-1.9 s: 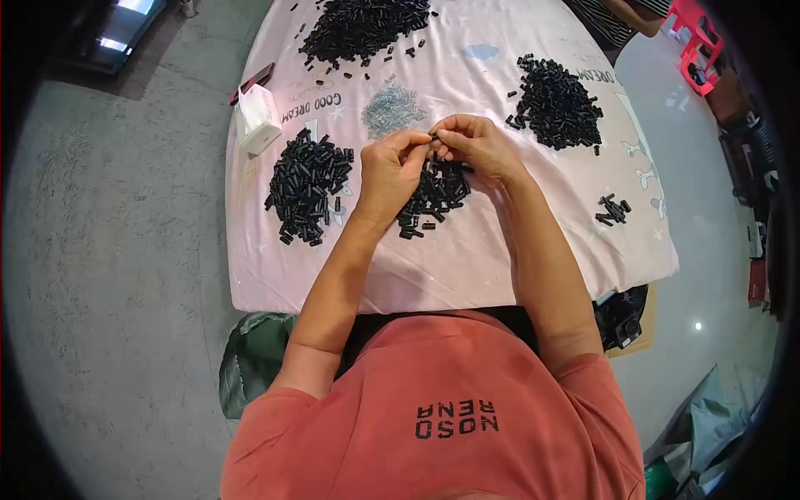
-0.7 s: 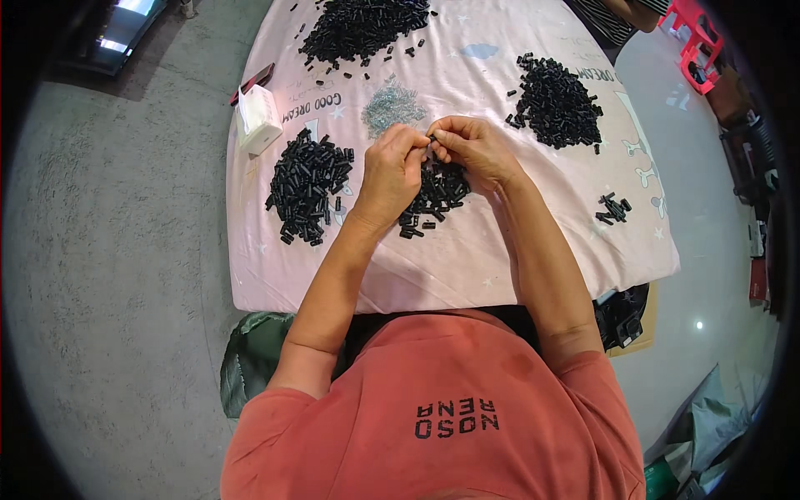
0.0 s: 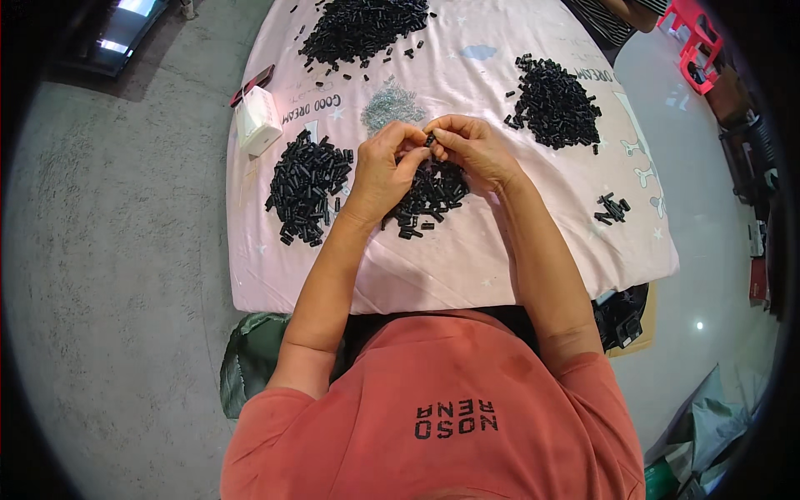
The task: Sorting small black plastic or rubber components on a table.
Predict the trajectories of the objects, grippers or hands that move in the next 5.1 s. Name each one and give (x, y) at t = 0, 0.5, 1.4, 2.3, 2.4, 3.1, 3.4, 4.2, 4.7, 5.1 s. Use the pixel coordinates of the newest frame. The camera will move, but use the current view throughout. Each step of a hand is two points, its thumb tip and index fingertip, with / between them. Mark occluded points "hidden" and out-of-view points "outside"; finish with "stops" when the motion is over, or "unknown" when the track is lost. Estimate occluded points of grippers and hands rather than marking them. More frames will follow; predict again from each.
small black plastic clip: (430, 141) (431, 145) (431, 148) (311, 164) (311, 164) hidden hidden hidden hidden hidden
small black plastic piece: hidden hidden hidden hidden hidden hidden (403, 177) (424, 137) (440, 119) (474, 95)
left hand: (425, 148)/(421, 141) (429, 153)/(427, 134) (429, 155)/(433, 139) (321, 169)/(315, 159) (315, 169)/(310, 160) (399, 194)/(392, 186) (401, 183)/(397, 176) (391, 140)/(392, 139) stops
right hand: (434, 132)/(426, 134) (432, 135)/(425, 132) (430, 141)/(430, 130) (444, 121)/(444, 125) (443, 122)/(443, 125) (435, 136)/(431, 137) (429, 146)/(424, 146) (430, 138)/(428, 137) (445, 118)/(443, 117) (479, 97)/(477, 95)

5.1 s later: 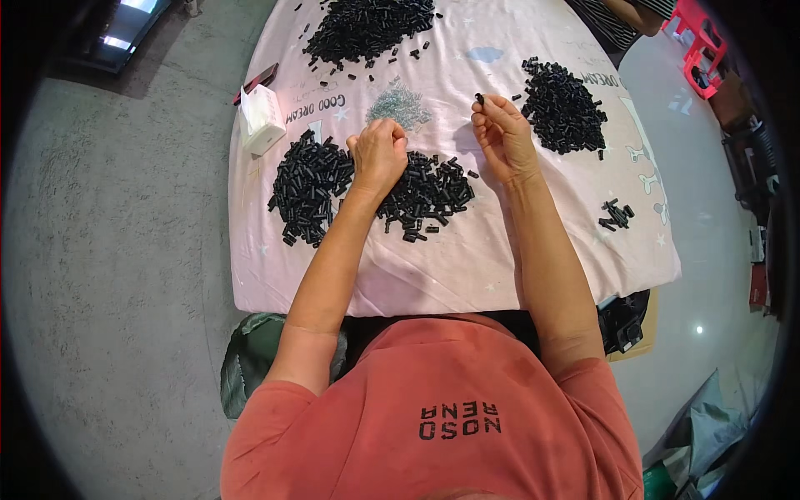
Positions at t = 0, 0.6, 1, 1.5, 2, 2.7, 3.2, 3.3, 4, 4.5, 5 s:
small black plastic piece: (480, 99) (450, 117) (445, 122) (442, 124) (439, 132) (440, 132) (443, 130) (444, 128) (443, 131) stops
left hand: (399, 141)/(401, 139) (399, 142)/(397, 138) (401, 136)/(400, 135) (401, 139)/(402, 136) (423, 133)/(422, 129) (397, 124)/(399, 125) (415, 158)/(417, 153) (415, 159)/(419, 155) (423, 161)/(424, 155) (422, 158)/(423, 152) (423, 148)/(424, 143)
right hand: (485, 100)/(484, 99) (457, 118)/(455, 116) (450, 122)/(448, 120) (448, 124)/(445, 123) (444, 131)/(439, 129) (444, 131)/(438, 130) (446, 128)/(443, 128) (447, 127)/(444, 127) (446, 129)/(441, 128) stops

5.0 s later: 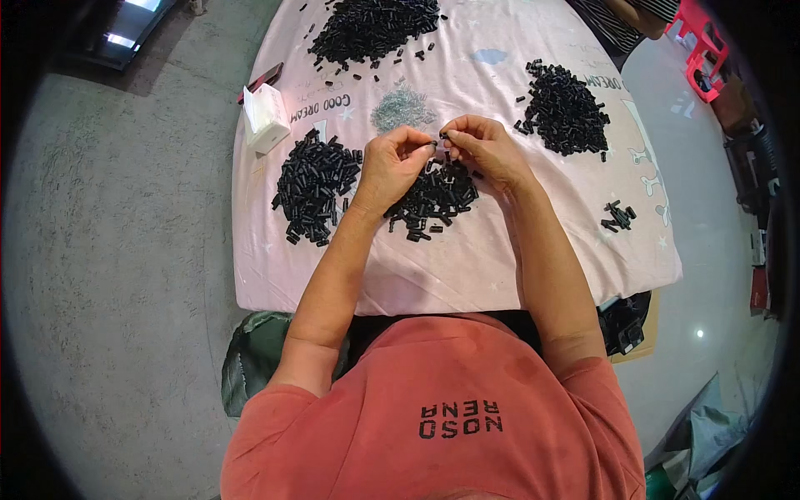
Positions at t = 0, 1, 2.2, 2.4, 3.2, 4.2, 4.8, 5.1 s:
small black plastic piece: (444, 135) (443, 137) (443, 139) (440, 143) (439, 152) hidden hidden hidden
left hand: (427, 149)/(429, 144) (430, 147)/(430, 141) (436, 147)/(433, 143) (435, 150)/(432, 135) (439, 166)/(439, 148) (362, 164)/(365, 160) (404, 169)/(402, 164) (406, 170)/(404, 162)

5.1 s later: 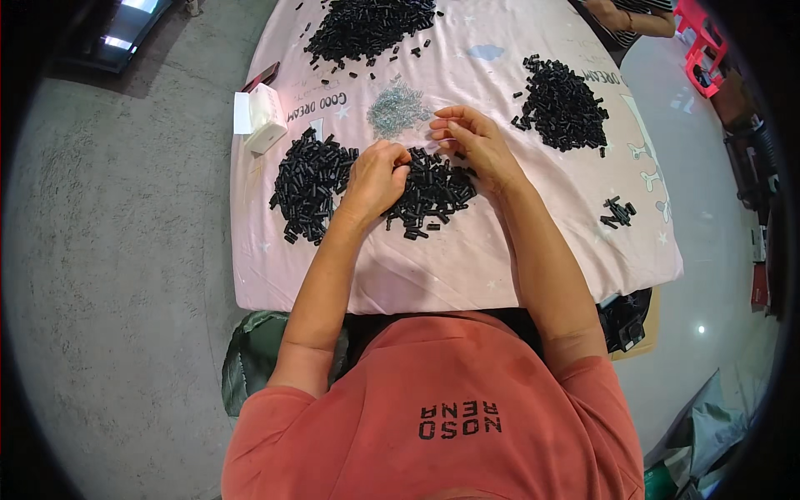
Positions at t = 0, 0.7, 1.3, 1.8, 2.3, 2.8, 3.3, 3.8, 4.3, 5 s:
small black plastic piece: hidden hidden hidden (421, 149) (440, 130) (446, 127) (441, 132) stops
left hand: (403, 167)/(401, 159) (405, 154)/(401, 147) (414, 173)/(422, 160) (419, 155)/(415, 147) (407, 131)/(407, 126) (414, 132)/(413, 130) (424, 136)/(421, 133) (427, 140)/(424, 137) (413, 136)/(410, 136) (419, 173)/(416, 165)
right hand: (446, 124)/(435, 118) (440, 134)/(436, 130) (446, 132)/(441, 129) (440, 139)/(437, 135) (442, 132)/(439, 131) (451, 123)/(444, 122) (445, 129)/(441, 128) stops

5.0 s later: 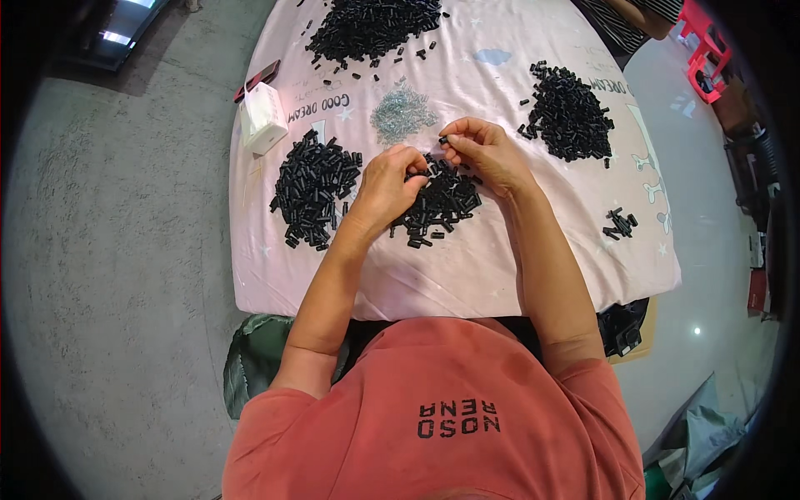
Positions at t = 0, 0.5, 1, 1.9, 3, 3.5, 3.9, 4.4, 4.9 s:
small black plastic piece: (444, 140) (442, 140) (443, 141) (437, 147) (438, 151) (439, 158) (437, 162) hidden hidden
left hand: (423, 179)/(421, 171) (423, 174)/(424, 167) (422, 155)/(427, 141) (429, 156)/(427, 153) (438, 165)/(434, 147) (444, 174)/(444, 150) (441, 173)/(440, 151) (330, 171)/(321, 160) (407, 201)/(406, 189)
right hand: (449, 138)/(443, 135) (447, 138)/(443, 135) (446, 139)/(441, 136) (442, 145)/(438, 140) (444, 146)/(439, 141) (443, 151)/(441, 140) (441, 155)/(439, 142) (450, 133)/(450, 128) (449, 133)/(448, 130)

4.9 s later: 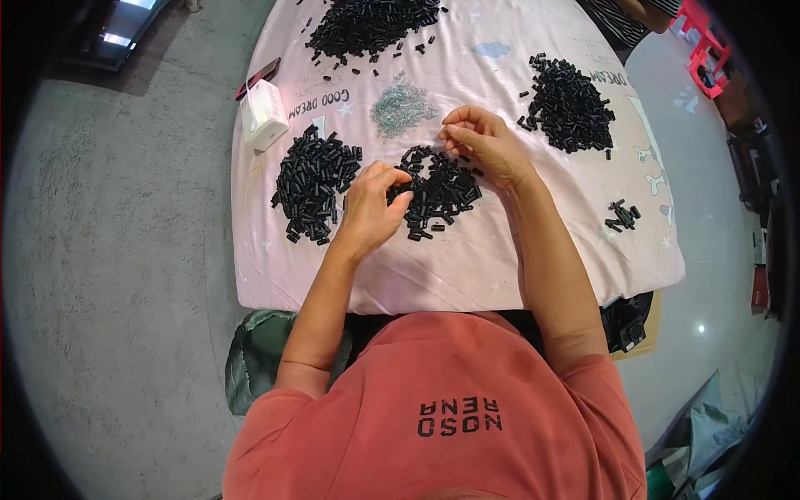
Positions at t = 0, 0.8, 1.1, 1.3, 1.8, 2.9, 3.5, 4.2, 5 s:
small black plastic piece: hidden (427, 162) (435, 142) (437, 140) (437, 139) (431, 152) (443, 128) (441, 131) (434, 148)
left hand: (407, 194)/(407, 183) (433, 165)/(429, 157) (380, 141)/(381, 134) (377, 144)/(376, 140) (397, 144)/(394, 143) (427, 150)/(421, 157) (434, 172)/(438, 165) (435, 169)/(434, 165) (421, 159)/(421, 151)
right hand: (449, 126)/(447, 124) (432, 160)/(432, 154) (440, 145)/(436, 138) (442, 143)/(439, 137) (443, 141)/(440, 132) (435, 152)/(427, 147) (448, 128)/(441, 122) (446, 131)/(438, 128) (440, 146)/(433, 142)

